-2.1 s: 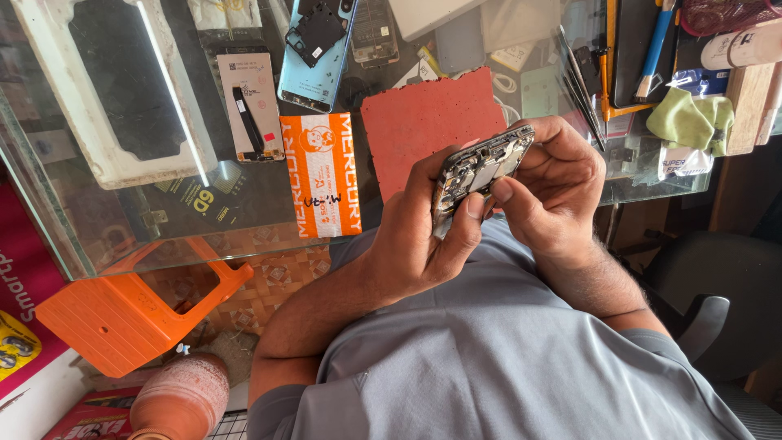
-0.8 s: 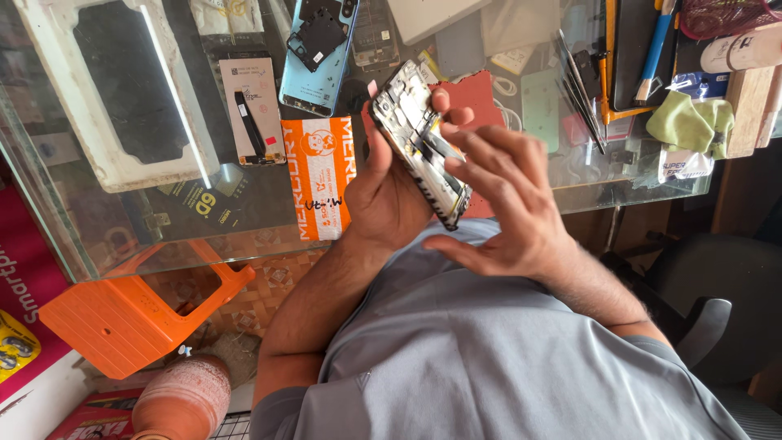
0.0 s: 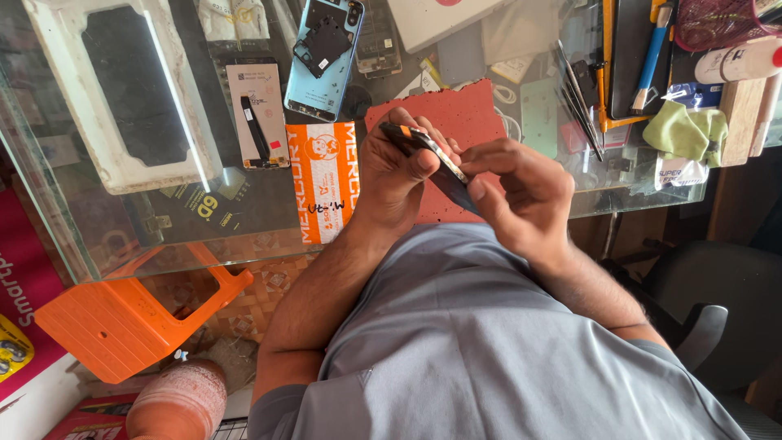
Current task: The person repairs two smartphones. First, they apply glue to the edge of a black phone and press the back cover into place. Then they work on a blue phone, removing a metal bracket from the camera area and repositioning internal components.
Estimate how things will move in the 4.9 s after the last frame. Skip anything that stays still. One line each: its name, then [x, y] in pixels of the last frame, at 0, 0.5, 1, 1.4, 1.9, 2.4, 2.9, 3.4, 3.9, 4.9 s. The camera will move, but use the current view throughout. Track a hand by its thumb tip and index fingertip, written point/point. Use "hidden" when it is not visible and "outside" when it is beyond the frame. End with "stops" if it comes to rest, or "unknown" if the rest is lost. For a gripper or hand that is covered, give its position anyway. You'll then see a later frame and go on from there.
black phone with printed screen film: [435, 166] [442, 175] [442, 175] [441, 177] [444, 177] [445, 177] [445, 177] [444, 178] [442, 175] [420, 159]
left hand: [432, 160]/[419, 143] [443, 158]/[420, 143] [448, 159]/[423, 142] [447, 160]/[423, 143] [449, 158]/[426, 143] [448, 161]/[424, 145] [449, 160]/[425, 144] [447, 160]/[427, 144] [429, 142]/[425, 132] [399, 126]/[396, 112]
right hand: [475, 183]/[467, 167] [473, 180]/[480, 185] [473, 181]/[478, 185] [472, 181]/[477, 187] [474, 182]/[480, 190] [474, 181]/[482, 189] [473, 181]/[482, 189] [474, 183]/[482, 190] [464, 182]/[468, 172] [612, 83]/[623, 74]

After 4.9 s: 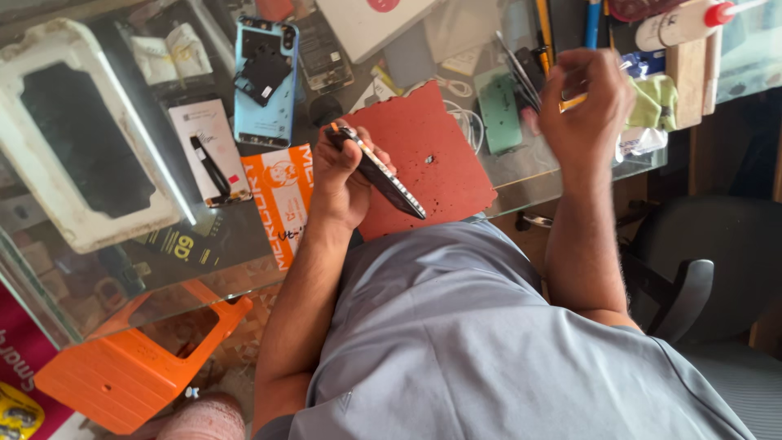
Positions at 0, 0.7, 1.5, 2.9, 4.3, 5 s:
black phone with printed screen film: [380, 175] [389, 167] stops
white glue bottle with red cap: [679, 24] [638, 80] [497, 170] [499, 174] [519, 174] [688, 34]
left hand: [352, 148]/[349, 133] [366, 139]/[368, 133] [370, 138]/[368, 128] [375, 137]/[373, 126] [376, 135]/[375, 125] [362, 142]/[360, 131]
right hand: [555, 71]/[564, 62] [611, 89]/[675, 63] [478, 181]/[482, 144] [480, 186]/[487, 150] [498, 188]/[511, 144] [665, 31]/[761, 19]

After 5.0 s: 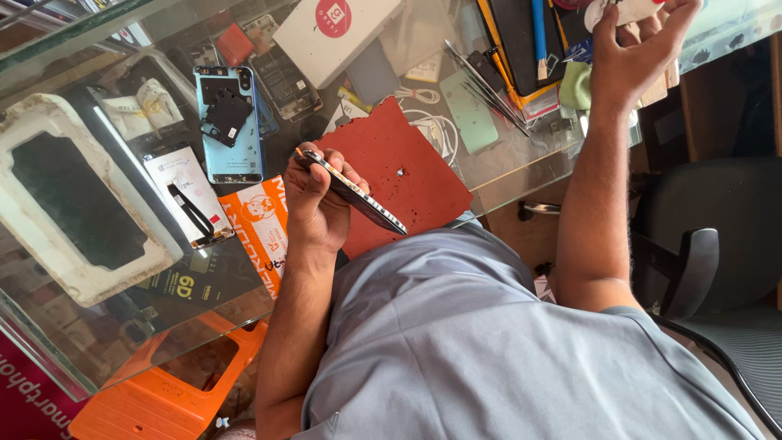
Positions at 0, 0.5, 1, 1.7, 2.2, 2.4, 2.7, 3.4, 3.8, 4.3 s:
black phone with printed screen film: [352, 192] [354, 191] [356, 193] [367, 200] [368, 200] [369, 200] [367, 200] [371, 201] [379, 202] [371, 202]
blue-handled brush: [539, 27] [539, 27] [539, 27] [487, 135] [443, 204] stops
left hand: [318, 172]/[318, 160] [324, 170]/[323, 157] [328, 172]/[326, 160] [341, 169]/[343, 163] [348, 169]/[344, 161] [347, 170]/[343, 155] [349, 172]/[344, 161] [350, 173]/[349, 159] [360, 175]/[351, 159] [346, 174]/[344, 160]
right hand: [609, 7]/outside [614, 21]/outside [622, 30]/[650, 20] [470, 145]/[488, 117] [409, 196]/[414, 188] [408, 199]/[413, 190] [409, 202]/[415, 191] [409, 204]/[416, 196] [402, 192]/[412, 185] [410, 202]/[417, 194]

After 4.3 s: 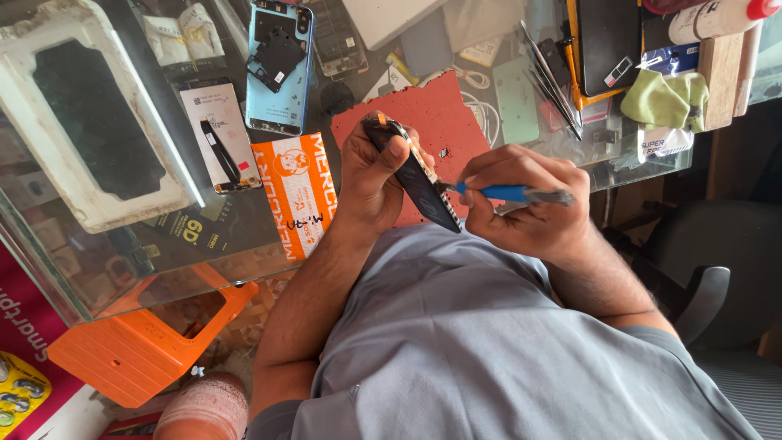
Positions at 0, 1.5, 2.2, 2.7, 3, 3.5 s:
black phone with printed screen film: [415, 177] [419, 186] [421, 177] [413, 152] [423, 147] [439, 130]
blue-handled brush: [507, 193] [486, 175] [461, 143] [543, 49] [536, 47] [536, 47]
left hand: [397, 143]/[395, 128] [414, 179]/[401, 149] [412, 149]/[400, 134] [397, 115]/[403, 107] [410, 112]/[408, 99] [370, 128]/[344, 105]
right hand: [465, 184]/[477, 177] [450, 201]/[467, 202] [452, 152]/[455, 158] [538, 60]/[543, 48] [435, 138]/[430, 118] [444, 113]/[443, 97]

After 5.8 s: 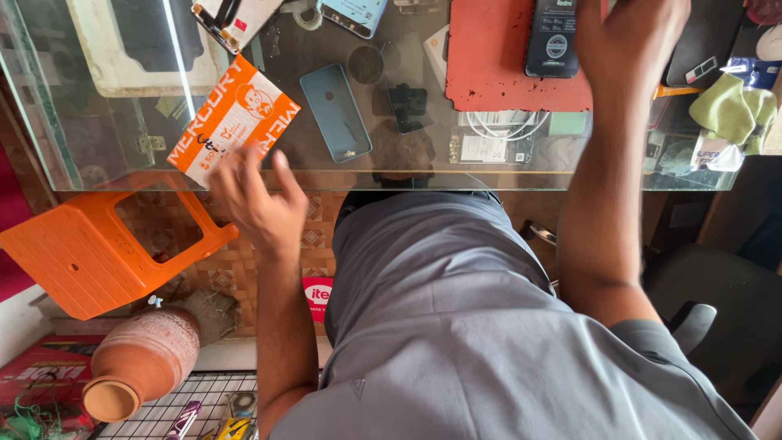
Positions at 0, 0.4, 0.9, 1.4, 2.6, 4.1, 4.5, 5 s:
orange and white Mercury packet: [235, 125] [235, 125] [235, 125] [235, 125] [235, 125] [235, 125] [204, 106] [183, 66]
beige display panel with black flex cable: [238, 15] [238, 15] [238, 15] [238, 15] [238, 15] [238, 15] [238, 15] outside
light blue phone housing with black insert: [354, 12] [354, 12] [354, 12] [354, 12] [354, 12] [354, 12] [354, 12] outside
smartphone with plain black screen: hidden hidden [388, 121] [394, 140] [409, 107] [347, 102] [320, 91] [290, 79]
left hand: [286, 159]/[267, 150] [348, 183]/[344, 177] [367, 114]/[357, 94] [369, 141]/[359, 123] [386, 113]/[358, 97] [341, 104]/[318, 86] [263, 110]/[237, 73] [298, 20]/outside

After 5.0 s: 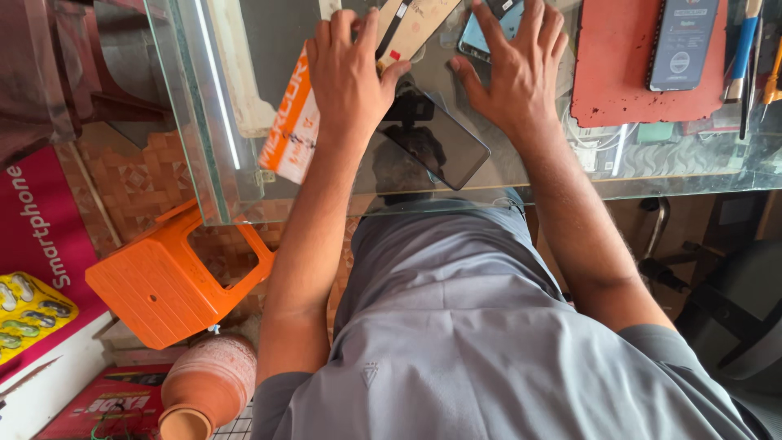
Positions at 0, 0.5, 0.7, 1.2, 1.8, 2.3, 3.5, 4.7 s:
orange and white Mercury packet: [302, 117] [282, 96] [282, 96] [282, 96] [282, 96] [323, 114] [313, 121] [313, 121]
beige display panel with black flex cable: [412, 22] outside outside outside [546, 19] stops
light blue phone housing with black insert: [491, 24] outside outside outside [611, 2] stops
smartphone with plain black screen: [435, 137] [435, 137] [435, 137] [435, 137] [419, 130] [417, 130] [338, 113] [327, 85]
glossy blue phone back cover: hidden hidden hidden hidden hidden hidden [360, 101] [440, 104]
left hand: [405, 64]/[374, 11] [462, 18]/outside [455, 17]/outside [522, 35]/[464, 15] [367, 85]/[335, 82] [345, 146]/[301, 117] [368, 139]/[300, 61] [365, 99]/[325, 66]
right hand: [467, 62]/[484, 6] [490, 39]/outside [498, 31]/outside [563, 45]/[587, 17] [411, 164]/[445, 87] [422, 167]/[447, 99] [399, 164]/[356, 79] [483, 122]/[472, 90]

